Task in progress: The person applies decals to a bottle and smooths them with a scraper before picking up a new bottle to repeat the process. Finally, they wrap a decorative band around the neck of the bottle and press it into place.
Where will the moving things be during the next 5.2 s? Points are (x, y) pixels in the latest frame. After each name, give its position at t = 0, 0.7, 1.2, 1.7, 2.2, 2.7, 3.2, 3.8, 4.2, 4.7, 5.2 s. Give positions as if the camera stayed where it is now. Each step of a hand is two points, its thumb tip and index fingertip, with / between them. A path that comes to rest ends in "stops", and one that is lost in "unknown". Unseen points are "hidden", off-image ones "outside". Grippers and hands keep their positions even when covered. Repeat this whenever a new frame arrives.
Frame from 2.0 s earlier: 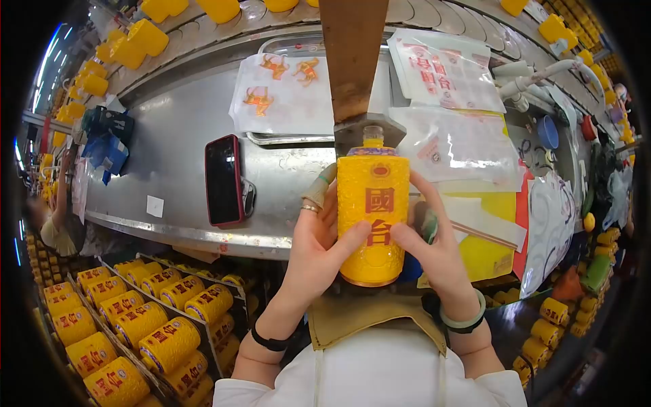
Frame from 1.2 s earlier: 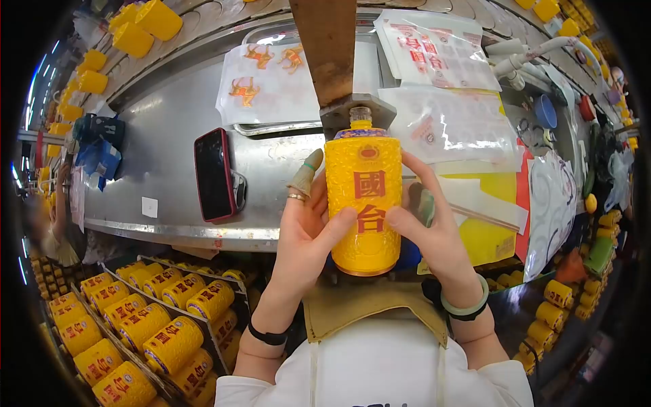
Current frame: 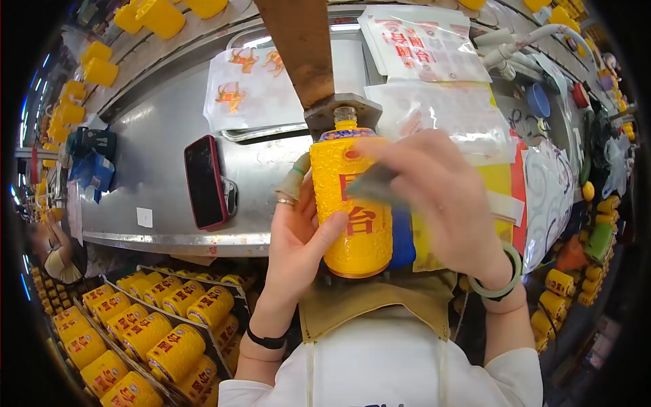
green and black scraper: (374, 186) (362, 115) (377, 205) (400, 189) (406, 176) (407, 170) (407, 163) (409, 140) (349, 173) (356, 305) (440, 173)
left hand: (347, 215)/(312, 155) (291, 185)/(294, 150) (289, 195)/(296, 160) (346, 216)/(319, 162) (348, 181)/(318, 130) (338, 173)/(317, 128) (322, 178)/(309, 135) (371, 243)/(347, 188) (269, 241)/(278, 180) (285, 256)/(294, 191) (378, 264)/(383, 216)
right hand: (402, 184)/(372, 149) (388, 125)/(366, 86) (384, 258)/(368, 257) (407, 181)/(415, 151) (368, 185)/(386, 157) (367, 180)/(385, 154) (373, 175)/(388, 155) (418, 132)/(405, 103) (372, 209)/(340, 193) (381, 306)/(373, 311) (447, 168)/(463, 136)

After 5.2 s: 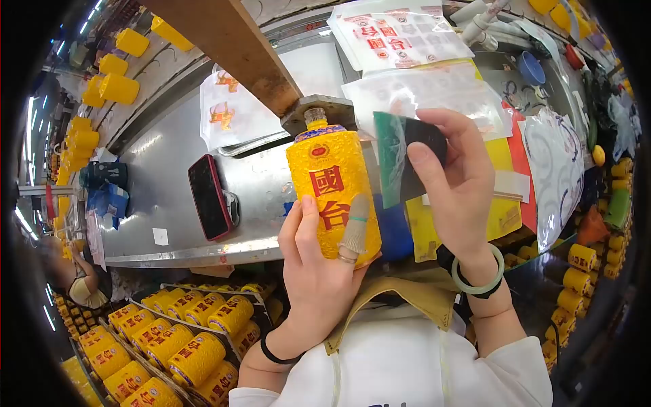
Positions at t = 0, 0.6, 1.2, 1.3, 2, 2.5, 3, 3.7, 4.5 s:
yellow bottle with red characters: (334, 193) (333, 195) (321, 197) (321, 197) (323, 196) (328, 195) (326, 193) (324, 193) (310, 195)
green and black scraper: (406, 155) (373, 163) (312, 243) (323, 238) (400, 199) (408, 181) (393, 181) (390, 181) (305, 172)
left hand: (371, 256)/(360, 207) (367, 252)/(303, 196) (320, 292)/(278, 197) (266, 297)/(266, 196) (366, 289)/(323, 197) (364, 256)/(312, 198) (380, 249)/(329, 176) (366, 238)/(324, 165) (208, 227)/(250, 160)
right hand: (413, 148)/(423, 113) (374, 158)/(381, 126) (327, 271)/(297, 268) (330, 273)/(303, 266) (401, 206)/(413, 175) (420, 178)/(425, 147) (401, 170)/(405, 142) (398, 171)/(400, 145) (317, 226)/(292, 210)

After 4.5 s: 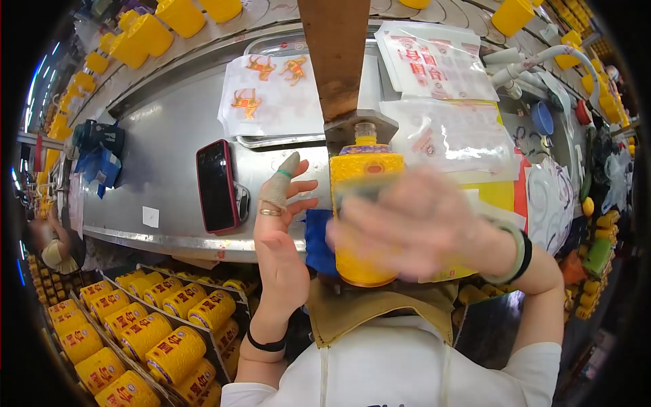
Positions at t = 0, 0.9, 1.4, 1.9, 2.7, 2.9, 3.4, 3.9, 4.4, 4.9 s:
yellow bottle with red characters: (367, 212) (378, 217) (381, 214) (381, 214) (374, 214) (373, 215) (366, 214) (374, 214) stops
green and black scraper: (366, 188) (436, 190) (474, 212) (549, 170) (520, 142) (487, 158) (471, 158) (457, 159) (518, 143) hidden
small round emblem decal: hidden hidden hidden hidden hidden hidden hidden (433, 150) (495, 139) (521, 149)
left hand: (261, 233)/(294, 160) (361, 230)/(332, 180) (392, 227)/(365, 200) (355, 225)/(332, 181) (331, 222)/(325, 183) (340, 222)/(333, 180) (300, 230)/(317, 192) (323, 224)/(334, 187) (322, 230)/(334, 190) (320, 229)/(330, 190)
right hand: (365, 243)/(351, 225) (431, 189)/(438, 170) (451, 213)/(461, 186) (543, 168)/(542, 164) (511, 138)/(510, 131) (469, 156)/(463, 147) (351, 99)/(335, 92) (450, 159)/(438, 143) (506, 146)/(500, 128) (502, 126)/(505, 133)

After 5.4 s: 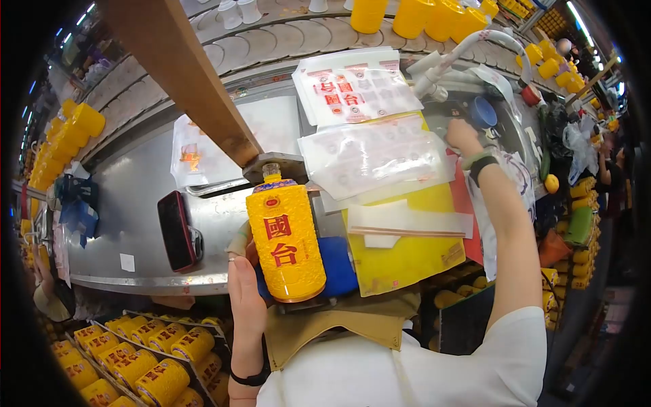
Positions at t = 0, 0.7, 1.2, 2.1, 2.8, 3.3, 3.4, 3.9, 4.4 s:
yellow bottle with red characters: (286, 237) (275, 247) (281, 241) stops
green and black scraper: hidden (308, 312) (349, 238) (337, 266) stops
left hand: (237, 254)/(251, 222) (302, 321)/(231, 238) (315, 302)/(263, 242) (296, 292)/(255, 240) (302, 294)/(260, 244) (301, 296)/(255, 241) stops
right hand: (444, 135)/(453, 129) (309, 301)/(283, 295) (315, 245)/(312, 221) (299, 273)/(319, 263) (297, 270)/(318, 263) (301, 265)/(319, 262) (302, 265)/(319, 262) (304, 263)/(319, 264) (298, 271)/(317, 262)

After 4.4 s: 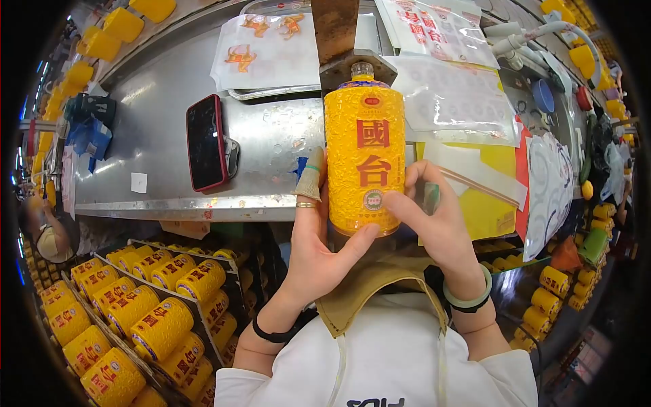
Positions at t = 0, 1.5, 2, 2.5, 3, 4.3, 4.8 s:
green and black scraper: (431, 197) hidden (431, 166) (392, 189) (431, 209) (399, 252) (426, 230)
small round emblem decal: (373, 200) hidden (374, 201) (373, 201) (369, 201) (397, 196) (391, 197)

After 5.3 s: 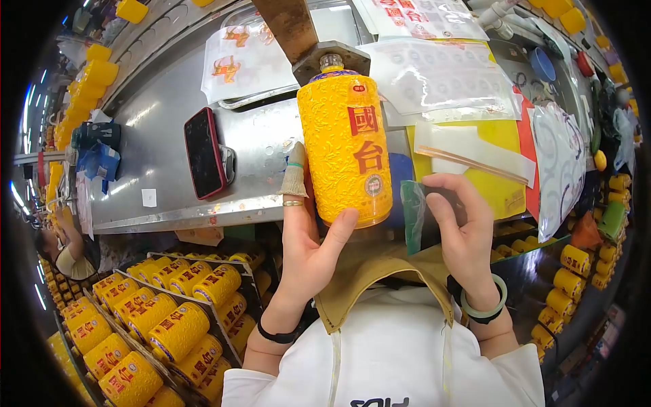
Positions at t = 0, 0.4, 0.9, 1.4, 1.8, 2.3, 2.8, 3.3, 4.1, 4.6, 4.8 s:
green and black scraper: (421, 216) (420, 193) (382, 202) (381, 154) (366, 230) (370, 227) (412, 230) (410, 229) (412, 236) (406, 238) (391, 242)
small round emblem decal: (373, 185) (374, 185) (376, 184) (366, 186) (359, 188) (350, 190) (346, 191) (345, 190) (371, 185) (385, 181) (388, 180)
left hand: (354, 210)/(305, 147) (362, 218)/(300, 149) (359, 219)/(294, 158) (348, 218)/(295, 160) (345, 219)/(294, 161) (340, 219)/(296, 159) (356, 221)/(297, 156) (375, 205)/(319, 146) (355, 217)/(308, 152) (359, 214)/(305, 148) (360, 215)/(307, 148)
right hand: (430, 199)/(427, 184) (424, 195)/(423, 166) (392, 253)/(375, 237) (393, 197)/(382, 180) (381, 262)/(361, 262) (383, 261)/(362, 259) (417, 222)/(421, 206) (419, 219)/(422, 201) (417, 224)/(417, 209) (409, 225)/(412, 209) (395, 230)/(398, 214)

